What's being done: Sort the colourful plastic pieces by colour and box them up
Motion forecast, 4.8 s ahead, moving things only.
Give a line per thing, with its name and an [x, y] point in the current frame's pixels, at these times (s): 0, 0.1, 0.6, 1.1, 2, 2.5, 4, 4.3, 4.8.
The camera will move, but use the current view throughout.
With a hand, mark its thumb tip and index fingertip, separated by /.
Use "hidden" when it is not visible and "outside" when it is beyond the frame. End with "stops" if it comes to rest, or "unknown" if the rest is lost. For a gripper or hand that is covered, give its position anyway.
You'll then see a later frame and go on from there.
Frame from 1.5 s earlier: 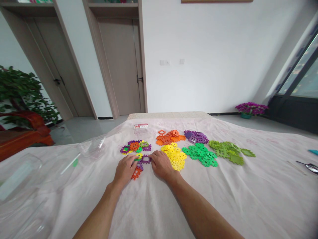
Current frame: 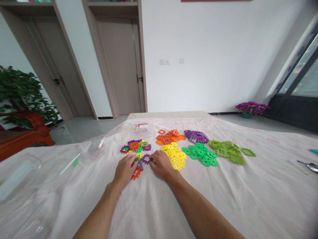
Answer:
purple square frame piece: [147, 159] [147, 159] [147, 159] [148, 158] [157, 144] [176, 139] [191, 143] stops
right hand: [151, 162]/[150, 160] [151, 161]/[150, 160] [151, 161]/[150, 160] [152, 161]/[150, 159] [160, 148]/[159, 144] [178, 142]/[178, 139] [198, 146]/[196, 146] [196, 141]/[194, 141] [153, 157]/[151, 155]

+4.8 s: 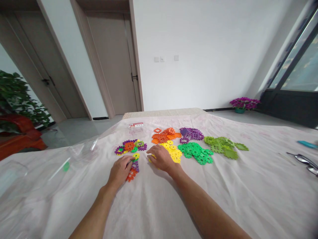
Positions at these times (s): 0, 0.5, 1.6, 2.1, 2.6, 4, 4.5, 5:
purple lattice piece: [136, 167] [136, 167] [143, 163] [155, 149] hidden hidden hidden hidden
orange lattice piece: [132, 175] [132, 175] [139, 161] [134, 157] [137, 159] hidden hidden hidden
left hand: [132, 162]/[136, 159] [130, 162]/[136, 159] [136, 161]/[134, 167] [133, 159]/[133, 163] [136, 161]/[135, 167] [136, 161]/[139, 161] [133, 161]/[135, 156] [137, 166]/[142, 161]
right hand: [148, 157]/[146, 154] [134, 175]/[135, 171] [145, 157]/[146, 163] [161, 142]/[161, 149] [176, 138]/[178, 137] unknown

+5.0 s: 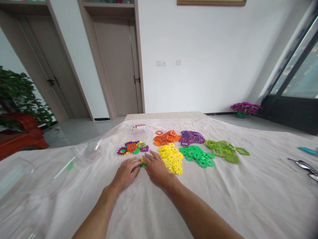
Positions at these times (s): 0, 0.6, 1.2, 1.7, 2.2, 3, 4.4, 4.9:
green round piece: [143, 165] [143, 165] [141, 168] [150, 159] [182, 145] hidden hidden hidden
left hand: [139, 167]/[144, 163] [126, 161]/[130, 156] [126, 160]/[130, 158] [128, 161]/[132, 160] [129, 161]/[133, 160] [131, 164]/[139, 162] [132, 163]/[138, 161] [129, 160]/[134, 153]
right hand: [147, 166]/[141, 159] [150, 158]/[148, 155] [141, 172]/[140, 168] [152, 156]/[149, 155] [187, 142]/[183, 140] [135, 178]/[139, 169] [146, 167]/[141, 167] [145, 167]/[144, 169]

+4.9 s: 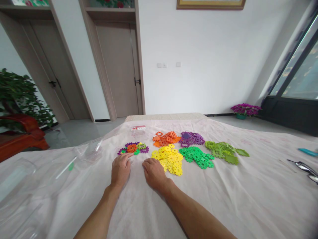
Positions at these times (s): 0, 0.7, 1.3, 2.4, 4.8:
purple square grid piece: [145, 150] [145, 150] [145, 155] stops
bunch of mixed-colour pieces: [133, 149] [132, 150] [131, 155] [131, 163] [130, 162]
left hand: [129, 161]/[134, 154] [147, 149]/[145, 144] [143, 154]/[142, 148] [126, 159]/[127, 157] [126, 159]/[126, 158]
right hand: [145, 168]/[144, 170] [145, 168]/[144, 169] [145, 168]/[144, 170] [142, 164]/[141, 156] unknown

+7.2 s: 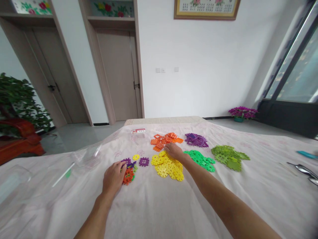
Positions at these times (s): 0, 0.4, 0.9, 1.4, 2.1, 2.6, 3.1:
purple square grid piece: [144, 161] [144, 161] [142, 162] [176, 145] hidden hidden hidden
orange square grid piece: [128, 176] [128, 176] [128, 176] [128, 176] [128, 176] [139, 175] [150, 160]
left hand: [125, 165]/[126, 163] [126, 165]/[127, 163] [126, 165]/[128, 163] [126, 165]/[127, 163] [128, 165]/[130, 163] [126, 161]/[128, 157] [129, 164]/[132, 162]

